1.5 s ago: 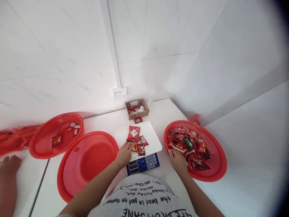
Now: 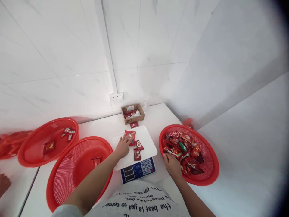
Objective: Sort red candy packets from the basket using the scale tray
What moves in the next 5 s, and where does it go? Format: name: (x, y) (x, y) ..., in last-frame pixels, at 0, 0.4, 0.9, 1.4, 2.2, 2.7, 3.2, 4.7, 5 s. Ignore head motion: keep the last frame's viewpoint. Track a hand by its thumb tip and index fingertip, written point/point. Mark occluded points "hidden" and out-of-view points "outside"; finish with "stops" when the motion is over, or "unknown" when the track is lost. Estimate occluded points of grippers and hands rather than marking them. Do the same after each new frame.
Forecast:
red packet with white and blue cartoon: (131, 137) (122, 138) (91, 155) stops
pair of small dark red packets: (138, 150) (138, 150) (138, 150) (139, 149) (101, 154) (104, 158) stops
red KitKat packet: hidden hidden hidden hidden hidden hidden (175, 157) (141, 147) (141, 148)
left hand: (126, 147)/(132, 139) (119, 145)/(123, 138) (120, 159)/(122, 149) (140, 153)/(142, 146) (103, 152)/(102, 149) (119, 155)/(116, 147) (130, 155)/(128, 147) (132, 148)/(125, 143) (143, 152)/(139, 143)
right hand: (165, 155)/(163, 155) (165, 155)/(163, 155) (165, 155)/(163, 156) (165, 155)/(163, 155) (166, 155)/(164, 154) (170, 156)/(171, 148) (179, 152)/(177, 148) (149, 149)/(147, 140) (174, 149)/(169, 139)

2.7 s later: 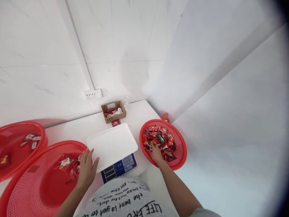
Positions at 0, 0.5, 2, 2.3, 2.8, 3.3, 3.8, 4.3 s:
red KitKat packet: hidden hidden (110, 150) (108, 149) (106, 141) stops
red KitKat packet: hidden (153, 150) (122, 145) stops
left hand: (97, 158)/(94, 149) (109, 156)/(107, 148) (112, 148)/(104, 143) (123, 150)/(120, 141) (123, 150)/(120, 140) (120, 153)/(121, 144) (114, 156)/(113, 150) (109, 163)/(109, 156)
right hand: (149, 149)/(150, 142) (156, 144)/(155, 141) (129, 146)/(127, 138) (151, 143)/(147, 135) (188, 140)/(186, 131) (212, 138)/(221, 128) (158, 153)/(157, 148) (150, 147)/(148, 142)

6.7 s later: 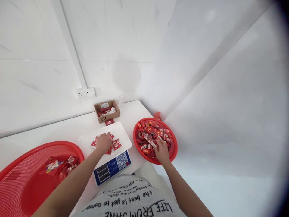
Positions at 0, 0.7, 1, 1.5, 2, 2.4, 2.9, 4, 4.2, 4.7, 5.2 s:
red KitKat packet: (95, 143) (100, 160) (92, 169) (98, 167) (101, 163) (98, 149) (98, 156) (100, 167) (109, 164) (141, 146) (142, 148)
red KitKat packet: (111, 137) (111, 137) (111, 137) (111, 137) (111, 137) (111, 137) (111, 137) (111, 137) (111, 137) (104, 138) (103, 140)
small orange-red candy: hidden (149, 129) (151, 130) (111, 137) (104, 132) stops
small red and gold packet: hidden hidden hidden hidden hidden hidden (147, 146) (108, 141) stops
left hand: (112, 139)/(110, 135) (97, 157)/(100, 155) (91, 163)/(95, 161) (100, 165)/(100, 162) (102, 160)/(103, 159) (100, 144)/(99, 142) (100, 153)/(99, 152) (102, 166)/(102, 163) (110, 169)/(111, 162) (106, 142)/(105, 136) (119, 139)/(117, 131)
right hand: (156, 147)/(155, 140) (149, 131)/(150, 126) (150, 131)/(151, 129) (123, 143)/(123, 137) (147, 150)/(146, 144) (147, 152)/(146, 144) (145, 146)/(145, 144) (118, 148)/(117, 144) (112, 163)/(109, 161) (142, 145)/(142, 143) (143, 146)/(142, 147)

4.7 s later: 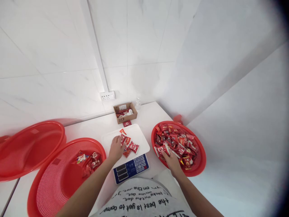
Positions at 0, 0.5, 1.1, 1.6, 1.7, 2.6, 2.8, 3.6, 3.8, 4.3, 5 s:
large red mesh basket: (67, 180) (67, 180) (67, 180) (67, 180) (67, 180) (22, 215) outside outside stops
smaller red mesh basket: (29, 150) (29, 150) (29, 150) (29, 150) (29, 150) (29, 150) (29, 150) (26, 148) (43, 143) (78, 133) (80, 133)
red packet with black and white label: (126, 152) (126, 152) (126, 152) (126, 152) (126, 152) (126, 152) (126, 152) (126, 152) (126, 152) (126, 152) (117, 147)
small orange-red candy: (123, 132) (123, 132) (123, 132) (132, 136) (131, 137) (129, 139) stops
left hand: (125, 143)/(124, 137) (137, 140)/(135, 132) (133, 152)/(134, 142) (134, 147)/(134, 137) (134, 147)/(134, 138) (89, 182)/(94, 171) (76, 185)/(83, 171) (60, 149)/(59, 142) (72, 145)/(75, 136) (99, 142)/(102, 136) (119, 147)/(118, 142)
right hand: (162, 150)/(161, 148) (163, 151)/(162, 152) (163, 152)/(163, 152) (163, 152)/(163, 152) (163, 152)/(162, 152) (162, 154)/(163, 152) (162, 153)/(163, 152) (162, 152)/(162, 151) (162, 152)/(163, 151) (162, 152)/(162, 152) (155, 151)/(155, 148)

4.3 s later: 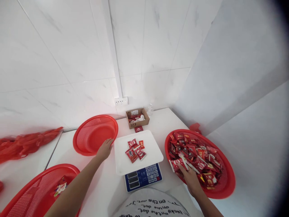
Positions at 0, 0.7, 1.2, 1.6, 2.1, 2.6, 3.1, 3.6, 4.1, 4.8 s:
red KitKat packet: (177, 165) (170, 161) (170, 160) (170, 161) (170, 161) (170, 160) (170, 161) (150, 169) (132, 145) (132, 145)
red KitKat packet: (140, 153) (140, 153) (140, 153) (140, 153) (142, 153) (125, 143) (109, 133) stops
red KitKat packet: (132, 143) (132, 143) (134, 143) (122, 136) (102, 134) stops
red packet with black and white label: (132, 155) (130, 151) (107, 143) stops
small orange-red candy: (141, 144) (141, 144) (141, 144) (141, 144) (142, 144) (131, 142) (121, 140) (111, 139) stops
left hand: (113, 145)/(115, 140) (131, 152)/(131, 147) (131, 141)/(130, 135) (122, 137)/(123, 134) (146, 156)/(144, 143) (144, 152)/(143, 151) (105, 128)/(106, 130) (148, 168)/(149, 166) (136, 153)/(130, 147) (140, 166)/(138, 162)
right hand: (178, 163)/(178, 163) (170, 161)/(169, 158) (169, 161)/(168, 157) (169, 160)/(168, 157) (169, 160)/(168, 158) (169, 160)/(168, 157) (169, 160)/(168, 157) (151, 167)/(151, 170) (177, 161)/(174, 160) (181, 170)/(180, 158)

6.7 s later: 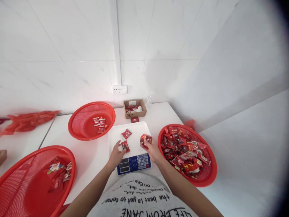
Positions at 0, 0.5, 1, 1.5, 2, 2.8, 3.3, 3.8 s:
maroon candy packet: (144, 144) (142, 147) (133, 150) (136, 145) (136, 144) stops
small orange-red candy: (143, 138) (145, 138) (141, 136) (141, 136) (140, 135) (136, 136) stops
small dark brown candy: (149, 139) (150, 139) (147, 142) (156, 146) (172, 154) (172, 154) (172, 154) (144, 159)
left hand: (126, 148)/(121, 141) (126, 153)/(126, 145) (126, 156)/(129, 148) (135, 152)/(139, 147) (143, 144)/(144, 138) (136, 144)/(134, 132) (136, 142)/(134, 132) (146, 162)/(146, 159)
right hand: (144, 139)/(145, 136) (145, 138)/(146, 136) (141, 141)/(141, 138) (152, 145)/(152, 142) (168, 152)/(168, 149) (168, 151)/(168, 149) (168, 152)/(168, 149) (143, 163)/(143, 148)

